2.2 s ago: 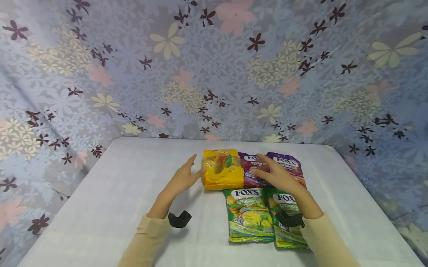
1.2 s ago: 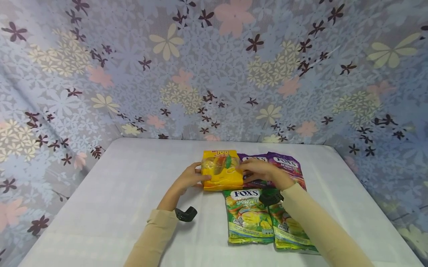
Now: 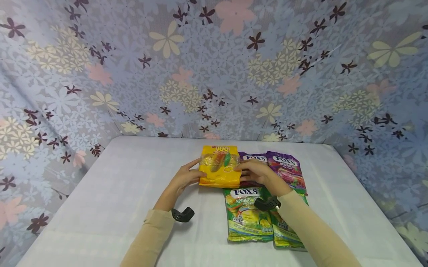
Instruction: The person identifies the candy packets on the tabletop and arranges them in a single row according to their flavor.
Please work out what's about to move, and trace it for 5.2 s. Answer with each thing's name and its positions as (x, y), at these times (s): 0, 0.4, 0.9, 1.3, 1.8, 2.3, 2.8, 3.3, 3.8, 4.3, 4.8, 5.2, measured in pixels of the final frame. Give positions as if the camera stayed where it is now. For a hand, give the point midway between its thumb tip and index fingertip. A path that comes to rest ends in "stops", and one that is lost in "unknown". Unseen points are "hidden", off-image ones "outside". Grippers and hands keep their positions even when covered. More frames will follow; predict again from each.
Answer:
yellow mango candy packet: (220, 166) (217, 166) (213, 167) (204, 168) (185, 164) (170, 160) (161, 163) stops
left hand: (210, 165) (207, 165) (202, 166) (192, 167) (173, 163) (157, 159) (149, 161) (148, 162) (148, 161) (145, 160) (182, 168) (215, 191)
right hand: (241, 165) (241, 164) (238, 165) (229, 166) (209, 161) (193, 159) (184, 162) (183, 163) (182, 163) (186, 162) (210, 167) (236, 178)

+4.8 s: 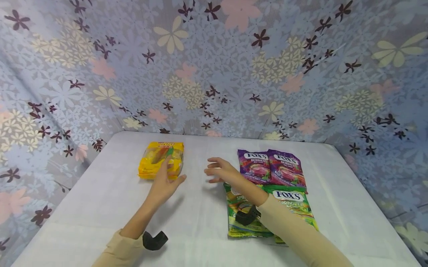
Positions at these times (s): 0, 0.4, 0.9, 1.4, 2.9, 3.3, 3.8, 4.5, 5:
green Fox's Spring Tea packet: (248, 211) (248, 211) (248, 211) (250, 211) (241, 197) (239, 184) (234, 178) (233, 177) (231, 178)
left hand: (184, 165) (216, 187) (230, 195) (235, 200) (230, 188) (229, 176) (225, 171) (223, 170) (222, 170)
right hand: (211, 164) (238, 175) (266, 187) (267, 194) (261, 187) (258, 175) (255, 171) (254, 170) (252, 171)

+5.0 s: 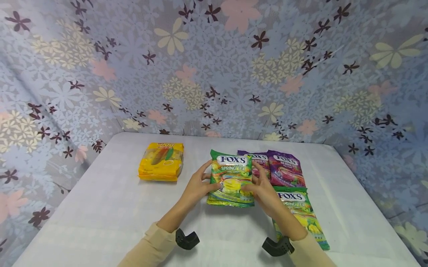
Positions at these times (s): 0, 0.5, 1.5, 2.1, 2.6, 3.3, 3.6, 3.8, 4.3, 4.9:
green Fox's Spring Tea packet: (231, 179) (219, 171) (204, 165) (202, 165) (201, 166) (202, 168) (198, 167) stops
left hand: (222, 171) (211, 164) (194, 160) (192, 162) (191, 162) (204, 155) (214, 158) (228, 169) (253, 187) (265, 198)
right hand: (252, 172) (238, 165) (220, 160) (218, 161) (217, 162) (220, 162) (231, 163) (244, 166) (289, 177) (312, 195)

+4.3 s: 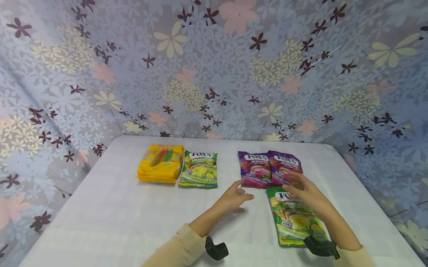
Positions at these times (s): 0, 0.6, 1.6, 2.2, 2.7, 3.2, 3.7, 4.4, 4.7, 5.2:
green Fox's Spring Tea packet: (296, 217) (296, 217) (293, 218) (279, 207) (262, 192) (250, 178) (246, 175) (243, 175) (239, 170) (231, 168)
left hand: (254, 188) (267, 198) (278, 212) (266, 199) (250, 183) (238, 171) (234, 167) (231, 167) (228, 163) (221, 164)
right hand: (289, 177) (313, 195) (311, 207) (298, 198) (279, 184) (268, 174) (264, 170) (263, 170) (257, 164) (246, 162)

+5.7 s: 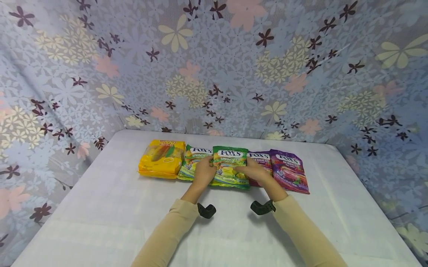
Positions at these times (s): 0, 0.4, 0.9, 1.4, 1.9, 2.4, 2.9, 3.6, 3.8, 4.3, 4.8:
purple Fox's Berries packet: (259, 168) (259, 168) (259, 168) (263, 168) (265, 169) (264, 168) (269, 170) (274, 172) (275, 172) (270, 168) (258, 166)
purple Fox's Berries packet: (290, 171) (290, 171) (290, 171) (290, 171) (297, 171) (302, 171) stops
left hand: (219, 161) (221, 161) (222, 166) (239, 163) (261, 168) (263, 164) (259, 166) (261, 170) (263, 173) (257, 167) (244, 163)
right hand: (241, 160) (241, 164) (246, 167) (263, 159) (272, 161) (279, 164) (283, 164) (286, 164) (287, 163) (286, 162) (275, 162)

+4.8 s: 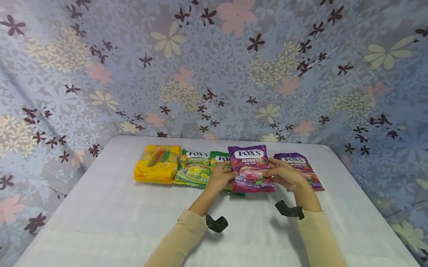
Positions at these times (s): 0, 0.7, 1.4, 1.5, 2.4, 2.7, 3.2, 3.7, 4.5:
purple Fox's Berries packet: (251, 169) (248, 166) (247, 166) (247, 165) (246, 165) (250, 167) (260, 173) stops
left hand: (240, 166) (236, 163) (235, 163) (235, 162) (235, 163) (239, 163) (249, 168) (251, 170) (252, 177)
right hand: (270, 164) (264, 164) (263, 164) (262, 164) (262, 163) (265, 163) (278, 165) (278, 168) (276, 171)

